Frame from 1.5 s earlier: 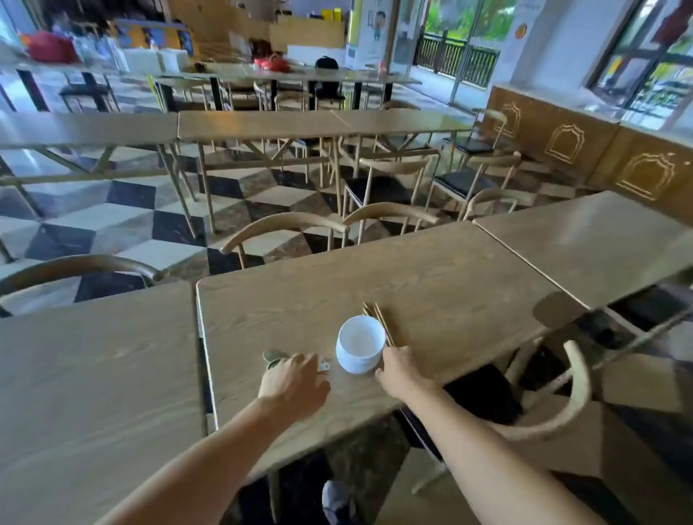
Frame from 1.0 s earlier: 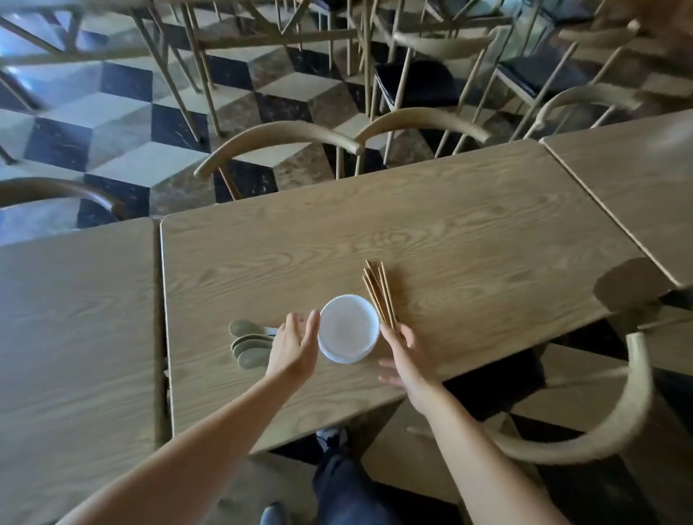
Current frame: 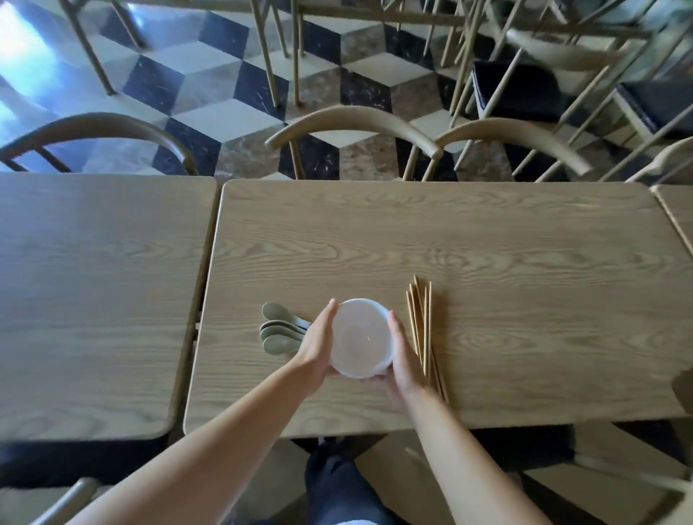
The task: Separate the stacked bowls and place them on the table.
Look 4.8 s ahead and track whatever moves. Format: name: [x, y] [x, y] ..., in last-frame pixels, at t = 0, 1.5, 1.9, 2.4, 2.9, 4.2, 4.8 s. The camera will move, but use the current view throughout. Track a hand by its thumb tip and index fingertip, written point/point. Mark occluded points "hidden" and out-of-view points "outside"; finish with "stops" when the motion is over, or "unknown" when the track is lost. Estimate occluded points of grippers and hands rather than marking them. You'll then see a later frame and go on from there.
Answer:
white bowl: [361, 338] outside outside outside outside outside outside
left hand: [337, 301]/[352, 318] outside outside outside outside outside outside
right hand: [388, 312]/[365, 320] outside outside outside outside outside outside

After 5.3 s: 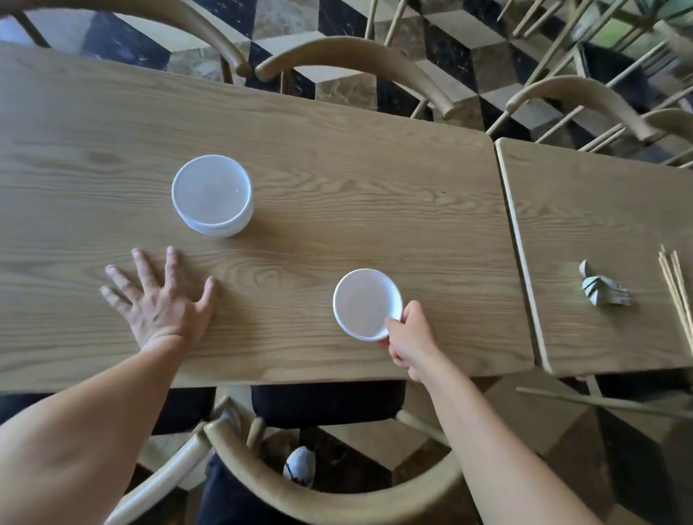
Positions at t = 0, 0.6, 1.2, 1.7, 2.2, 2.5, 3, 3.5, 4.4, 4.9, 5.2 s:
white bowl: [367, 304] [358, 321] [351, 326] stops
white bowl: [212, 193] [212, 193] [212, 193] [212, 193] [212, 189] [278, 171] [364, 241] [348, 240] [350, 129] stops
left hand: [213, 281]/[172, 253] [214, 280]/[172, 254] [212, 278]/[170, 251] [211, 278]/[171, 251] [213, 282]/[174, 257] [214, 283]/[173, 254] [216, 274]/[171, 253] [255, 255]/[195, 255] [253, 259]/[189, 259] [250, 263]/[189, 259] [255, 257]/[194, 258]
right hand: [399, 326]/[403, 323] [387, 345]/[391, 342] [393, 311]/[408, 331] [257, 206]/[271, 220] [248, 203]/[254, 205] [306, 198]/[309, 196] [385, 267]/[388, 264] [372, 260]/[378, 254] [364, 149]/[365, 151] [358, 152]/[358, 159] [242, 188]/[266, 199]

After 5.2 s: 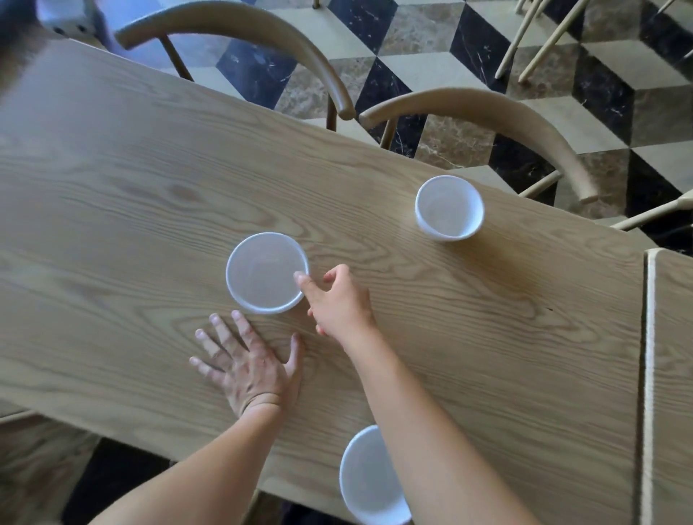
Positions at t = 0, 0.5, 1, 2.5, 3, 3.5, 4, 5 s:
white bowl: [267, 273] [264, 272] [253, 417] [28, 329] stops
white bowl: hidden [226, 289] [226, 289] [226, 289] [230, 257] [76, 206] [159, 105] [156, 113]
left hand: [294, 336]/[235, 319] [296, 348]/[239, 314] [51, 307]/[48, 267] [18, 256]/[10, 221] [29, 258]/[18, 223] [35, 259]/[21, 223] [32, 259]/[25, 226] [3, 300]/[17, 282]
right hand: [296, 272]/[322, 281] [298, 281]/[298, 286] [287, 454]/[290, 422] [208, 322]/[204, 343] [241, 305]/[245, 288] [123, 238]/[115, 233] [189, 142]/[178, 135] [183, 416]/[197, 424]

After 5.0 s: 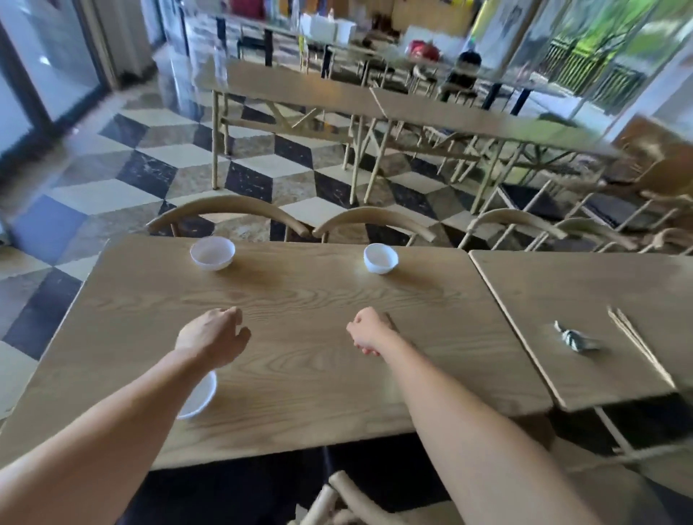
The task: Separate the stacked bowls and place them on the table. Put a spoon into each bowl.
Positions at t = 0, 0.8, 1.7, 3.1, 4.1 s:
pale green soup spoon: [576, 339] [576, 339] [576, 339] [607, 355] outside
left hand: [246, 323]/[237, 321] [679, 492]/[650, 477] [632, 379]/[613, 377] [608, 339]/[618, 345] [633, 524]/[619, 507]
right hand: [353, 328]/[354, 339] outside [676, 387]/[673, 388] [621, 359]/[620, 363] [639, 500]/[660, 509]

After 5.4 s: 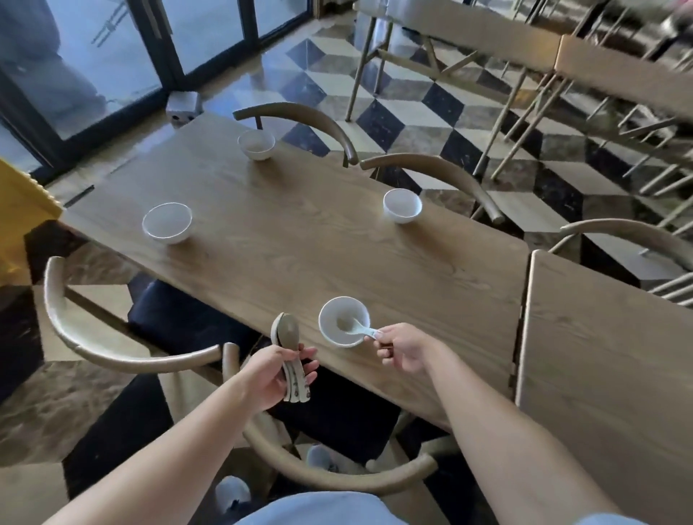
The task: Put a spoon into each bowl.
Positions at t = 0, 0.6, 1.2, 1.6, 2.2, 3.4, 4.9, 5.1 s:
pale green soup spoon: [293, 353] [301, 349] [292, 345] [126, 360] [112, 295] [179, 226] stops
pale green soup spoon: hidden hidden hidden hidden [54, 340] [136, 240] [254, 137] [261, 148]
pale green soup spoon: [284, 355] [294, 347] [275, 351] [75, 380] outside [111, 222] [193, 127] [194, 135]
left hand: [297, 358]/[305, 353] [307, 352]/[315, 349] [293, 349]/[302, 342] [110, 375]/[128, 359] [43, 349]/[67, 331] [137, 236]/[151, 232] [210, 140]/[206, 138] [208, 149]/[202, 146]
right hand: [376, 338]/[367, 342] [383, 342]/[381, 339] [331, 350]/[331, 357] [136, 393]/[133, 394] [125, 306]/[118, 307] [194, 225]/[191, 224] [272, 139]/[268, 133] [277, 149]/[272, 143]

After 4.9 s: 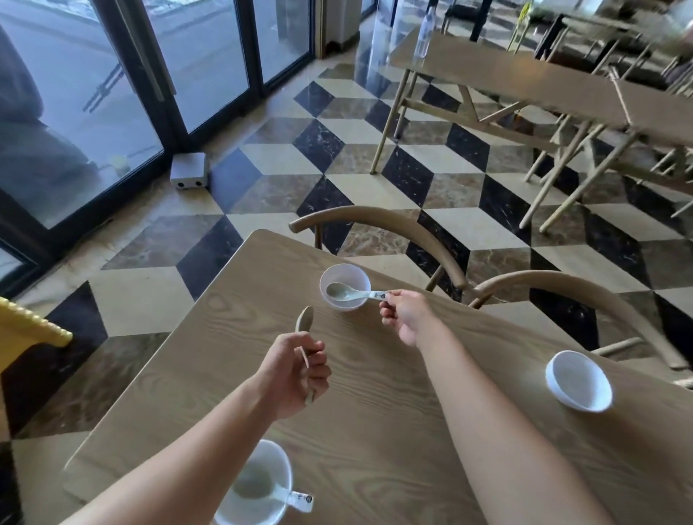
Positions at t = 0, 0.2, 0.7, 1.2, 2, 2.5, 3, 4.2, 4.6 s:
pale green soup spoon: [305, 349] [299, 355] [275, 368] [274, 486] outside outside outside [589, 388] [589, 388]
left hand: [324, 353]/[317, 349] [313, 356]/[306, 356] [289, 372]/[278, 375] [285, 515]/outside outside outside outside [526, 480]/[503, 437] [569, 490]/[544, 468]
right hand: [389, 301]/[386, 298] [384, 303]/[381, 299] [382, 316]/[380, 309] outside unknown

